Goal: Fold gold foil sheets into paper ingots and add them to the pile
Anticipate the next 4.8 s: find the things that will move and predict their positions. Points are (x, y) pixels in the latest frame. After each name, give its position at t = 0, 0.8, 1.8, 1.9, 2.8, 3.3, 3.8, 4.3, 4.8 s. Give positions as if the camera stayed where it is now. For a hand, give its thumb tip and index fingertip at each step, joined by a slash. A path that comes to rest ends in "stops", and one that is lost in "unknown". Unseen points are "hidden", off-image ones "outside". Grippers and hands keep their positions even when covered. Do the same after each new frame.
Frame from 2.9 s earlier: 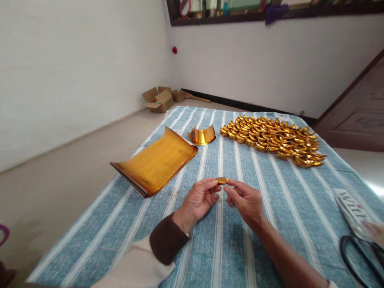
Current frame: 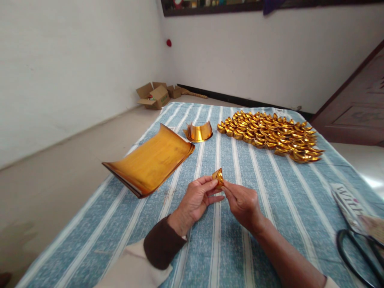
right hand: (226, 189)/(218, 189) (225, 188)/(217, 186) (225, 187)/(221, 191) (225, 187)/(221, 189) (224, 187)/(218, 187) (226, 184)/(223, 185) (230, 179)/(228, 181) stops

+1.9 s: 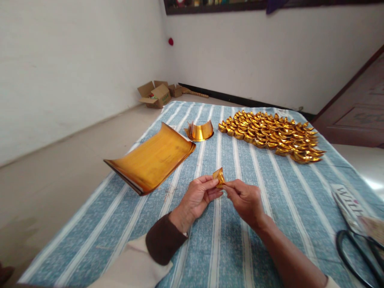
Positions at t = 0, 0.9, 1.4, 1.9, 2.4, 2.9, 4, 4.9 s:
gold paper ingot: (219, 178) (219, 178) (220, 175) (223, 175) (222, 177) (221, 176) (229, 171) (230, 169)
right hand: (225, 186)/(221, 188) (225, 186)/(219, 186) (227, 183)/(223, 184) (230, 178)/(228, 180) (231, 177)/(230, 181) (229, 177)/(228, 182) (239, 171)/(232, 174) (240, 169)/(234, 172)

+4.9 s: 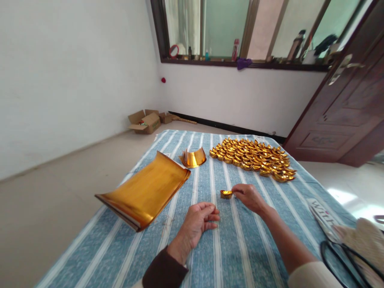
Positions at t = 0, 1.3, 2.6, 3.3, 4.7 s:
gold paper ingot: (226, 194) (221, 167) (217, 156) hidden hidden
left hand: (215, 207)/(215, 208) (215, 208)/(215, 210) (214, 206)/(214, 211) (214, 206)/(214, 209) (220, 214)/(218, 214)
right hand: (235, 192)/(230, 196) (228, 168)/(224, 170) (217, 157)/(214, 158) (227, 186)/(226, 192) (259, 231)/(251, 230)

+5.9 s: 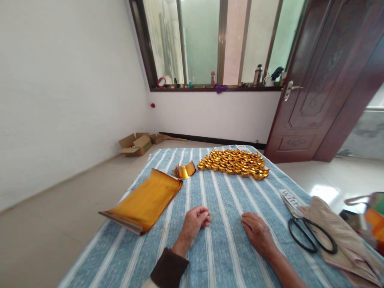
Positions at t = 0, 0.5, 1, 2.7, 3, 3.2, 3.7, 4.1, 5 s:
small gold foil sheet with white back: (187, 170) (187, 170) (187, 170) hidden (186, 171) (190, 169) (192, 157) (207, 192) (220, 205)
right hand: (245, 221)/(239, 223) (245, 221)/(240, 222) (245, 223)/(241, 223) (244, 222)/(240, 222) (244, 222)/(240, 222) (245, 222)/(239, 222) (244, 221)/(239, 223) (225, 202)/(224, 202) (230, 207)/(235, 200)

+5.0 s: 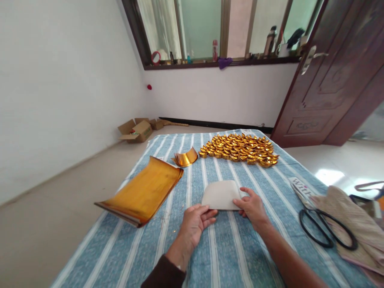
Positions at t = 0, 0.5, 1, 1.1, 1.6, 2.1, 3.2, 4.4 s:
small gold foil sheet with white back: (222, 195) (221, 201) (223, 200) (222, 199) (222, 199) (221, 201) (225, 204) (218, 208)
left hand: (211, 207)/(208, 206) (213, 213)/(211, 200) (228, 225)/(227, 204) (229, 223)/(228, 204) (230, 221)/(230, 204) (224, 219)/(226, 209) (212, 206)/(214, 196) (238, 241)/(233, 214)
right hand: (233, 198)/(238, 189) (235, 204)/(235, 192) (234, 213)/(232, 198) (234, 215)/(231, 201) (235, 213)/(228, 203) (237, 213)/(229, 212) (234, 204)/(232, 195) (237, 205)/(230, 203)

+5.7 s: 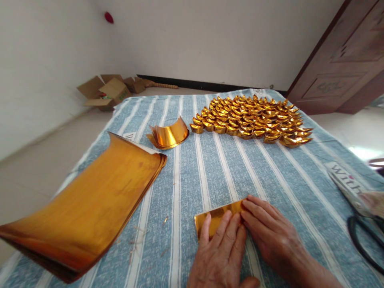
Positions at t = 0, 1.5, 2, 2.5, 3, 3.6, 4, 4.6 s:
left hand: (261, 280)/(246, 227) (260, 280)/(250, 225) (260, 278)/(249, 224) (259, 278)/(249, 224) (261, 279)/(250, 223) (262, 280)/(251, 224) (255, 275)/(254, 224) (250, 271)/(251, 222)
right hand: (254, 224)/(239, 215) (235, 205)/(223, 203) (235, 203)/(224, 205) (233, 202)/(224, 204) (232, 202)/(225, 205) (231, 200)/(225, 206) (245, 228)/(233, 229) (251, 231)/(235, 217)

